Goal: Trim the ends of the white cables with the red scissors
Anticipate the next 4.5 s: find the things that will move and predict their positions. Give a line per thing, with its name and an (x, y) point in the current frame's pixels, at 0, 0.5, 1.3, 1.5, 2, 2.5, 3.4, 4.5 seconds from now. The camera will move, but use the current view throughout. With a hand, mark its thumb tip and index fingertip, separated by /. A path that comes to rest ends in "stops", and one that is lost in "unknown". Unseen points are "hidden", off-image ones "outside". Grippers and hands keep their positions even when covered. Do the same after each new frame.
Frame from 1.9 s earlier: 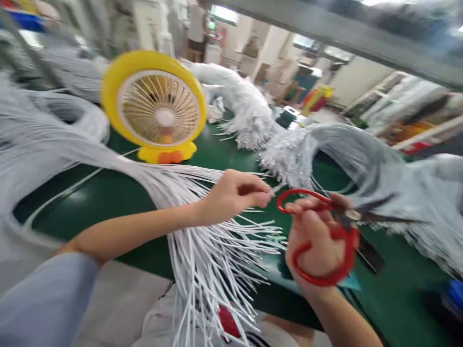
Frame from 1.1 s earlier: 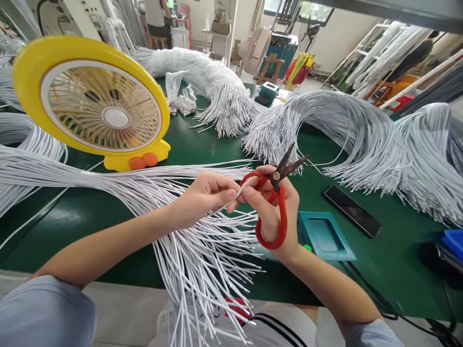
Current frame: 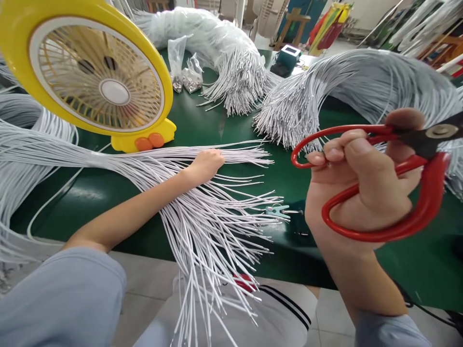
red scissors: (412, 154) (432, 154) (286, 166) (286, 167) (288, 165) (391, 153) (396, 149) (288, 162)
white cable: (223, 158) (254, 184) (245, 170) (247, 170) (247, 171) hidden hidden hidden
white cable: hidden hidden hidden hidden hidden (233, 160) (246, 174) (243, 173)
left hand: (217, 162)/(217, 167) (251, 184)/(249, 191) (247, 166)/(248, 178) (252, 166)/(248, 177) (252, 171)/(248, 174) (227, 167)/(226, 172) (246, 173)/(237, 183) (261, 163)/(252, 179)
right hand: (340, 147)/(390, 127) (369, 139)/(433, 110) (251, 166)/(267, 148) (253, 167)/(268, 149) (254, 168)/(269, 149) (333, 143)/(378, 116) (342, 143)/(385, 115) (255, 163)/(267, 145)

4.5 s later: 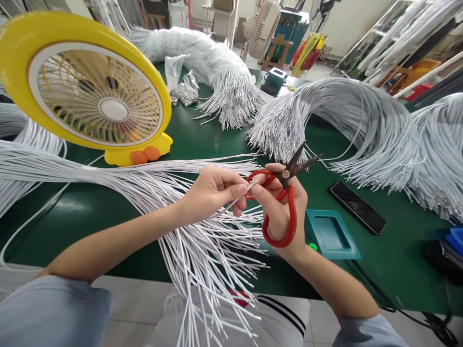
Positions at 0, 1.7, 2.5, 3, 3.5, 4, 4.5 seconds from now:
red scissors: (283, 185) (320, 180) (353, 178) (302, 181) (289, 181) (286, 183) (282, 184)
white cable: hidden (220, 166) (254, 201) (243, 175) (249, 184) (250, 186) (246, 190)
left hand: (259, 186)/(250, 199) (209, 172)/(214, 175) (253, 203)/(251, 209) (241, 174)/(240, 174) (249, 185)/(247, 190) (254, 186)/(251, 192) (245, 188)/(247, 201)
right hand: (253, 184)/(264, 168) (298, 168)/(326, 146) (315, 164)/(351, 144) (270, 175)/(285, 158) (262, 180)/(273, 163) (258, 182)/(269, 165) (254, 184)/(266, 168)

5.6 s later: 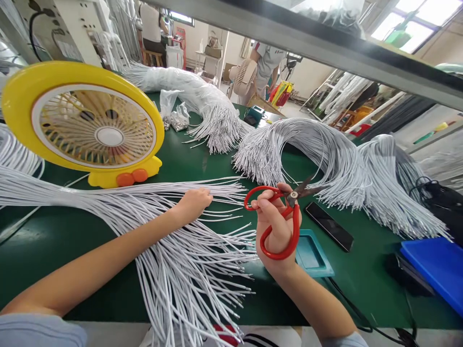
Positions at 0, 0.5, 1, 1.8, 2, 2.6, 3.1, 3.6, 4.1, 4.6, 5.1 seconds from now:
red scissors: (287, 204) (297, 204) (314, 203) (264, 205) (258, 204) (254, 205) (306, 205) (312, 202) (316, 201) (311, 203) (305, 203)
white cable: (213, 197) (209, 193) (229, 203) (228, 206) (226, 206) (227, 211) hidden hidden hidden hidden hidden
white cable: hidden hidden hidden hidden hidden hidden hidden (211, 198) (236, 219) hidden hidden
left hand: (205, 202)/(206, 204) (200, 197)/(205, 198) (228, 205)/(224, 211) (227, 204)/(230, 210) (228, 202)/(227, 213) (231, 211)/(223, 227) (230, 212)/(235, 217) (204, 201)/(208, 204) (230, 217)/(238, 220) (214, 207)/(213, 212) (207, 209)/(210, 213)
right hand: (262, 198)/(275, 186) (270, 197)/(287, 183) (284, 193)/(307, 180) (242, 203)/(253, 188) (238, 203)/(248, 190) (233, 206)/(242, 191) (277, 195)/(299, 183) (283, 194)/(307, 180) (289, 192)/(308, 179) (287, 195)/(306, 180) (286, 195)/(301, 181)

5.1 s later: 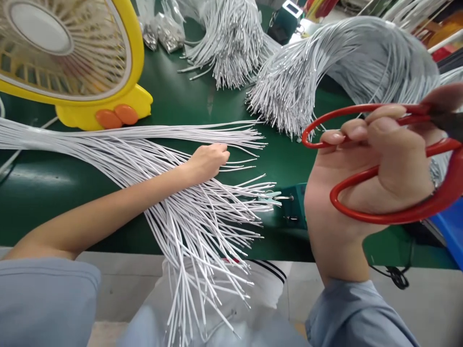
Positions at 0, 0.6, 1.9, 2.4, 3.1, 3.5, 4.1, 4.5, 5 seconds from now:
red scissors: (423, 140) (414, 140) (273, 145) (288, 153) (337, 140) (262, 167) (245, 175) (431, 113) (438, 116)
white cable: (229, 154) (262, 178) (229, 120) (227, 121) (236, 116) (242, 133) (237, 128) hidden hidden
left hand: (219, 159)/(222, 165) (257, 178)/(263, 183) (242, 117)/(238, 109) (236, 118)/(242, 110) (240, 116)/(244, 114) (259, 136)/(256, 141) (246, 107)/(236, 119) (266, 190)/(264, 185) (209, 143)/(216, 147)
right hand: (370, 129)/(442, 87) (356, 130)/(403, 98) (269, 148)/(268, 123) (265, 145)/(266, 137) (327, 128)/(305, 127) (252, 165)/(234, 172) (232, 176)/(218, 181) (399, 99)/(392, 85) (408, 107)/(419, 86)

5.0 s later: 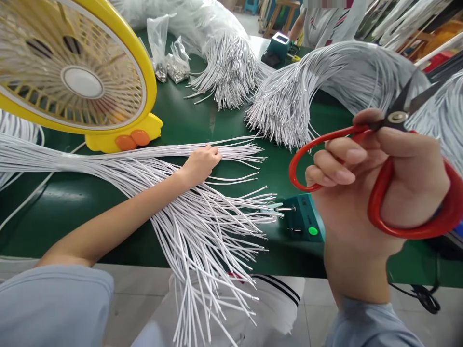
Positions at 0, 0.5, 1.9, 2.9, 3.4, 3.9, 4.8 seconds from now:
red scissors: (389, 137) (403, 141) (347, 159) hidden hidden hidden (316, 161)
white cable: (220, 155) (245, 164) (253, 171) hidden hidden hidden hidden
white cable: hidden hidden hidden hidden hidden (247, 168) (254, 178)
left hand: (211, 159)/(218, 162) (239, 167)/(239, 171) (251, 173)/(252, 181) unknown
right hand: (367, 129)/(368, 115) (382, 128)/(396, 111) (294, 155)/(323, 130) unknown

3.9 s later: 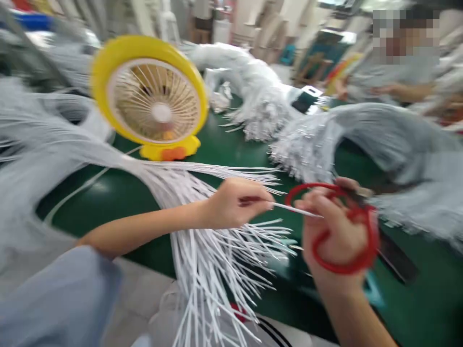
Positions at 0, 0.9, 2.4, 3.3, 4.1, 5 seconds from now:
red scissors: hidden (342, 215) (360, 213) (317, 217) outside (450, 228)
white cable: (276, 204) (281, 214) hidden hidden hidden hidden
white cable: hidden hidden (284, 218) (275, 213) hidden hidden
white cable: hidden hidden hidden hidden (238, 177) (266, 192)
left hand: (279, 206)/(279, 212) (276, 212)/(276, 226) (280, 217)/(283, 218) (274, 214)/(276, 221) (237, 183)/(235, 187) (262, 192)/(261, 196)

